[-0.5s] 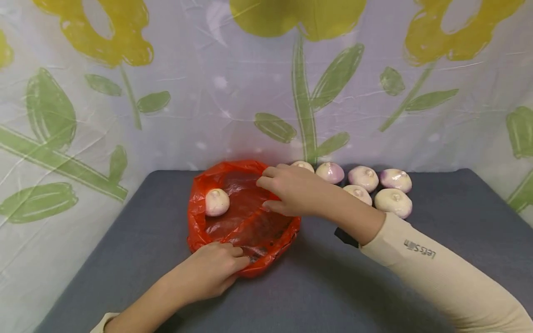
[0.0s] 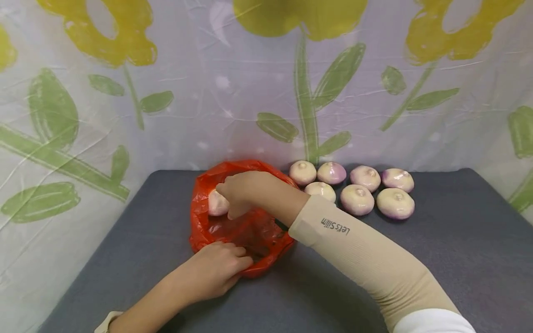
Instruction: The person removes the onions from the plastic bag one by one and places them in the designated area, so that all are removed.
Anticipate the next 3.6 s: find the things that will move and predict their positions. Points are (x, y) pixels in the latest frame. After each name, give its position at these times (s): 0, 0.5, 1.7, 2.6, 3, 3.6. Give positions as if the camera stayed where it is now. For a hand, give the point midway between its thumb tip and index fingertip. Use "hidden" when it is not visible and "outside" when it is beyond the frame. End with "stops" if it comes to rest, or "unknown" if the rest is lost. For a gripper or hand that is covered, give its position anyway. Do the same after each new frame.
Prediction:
white and purple onion: (219, 203) (219, 203) (242, 221) (269, 221) (298, 225) (326, 231)
right hand: (221, 207) (215, 212) (231, 229) (257, 224) (286, 230) (312, 234)

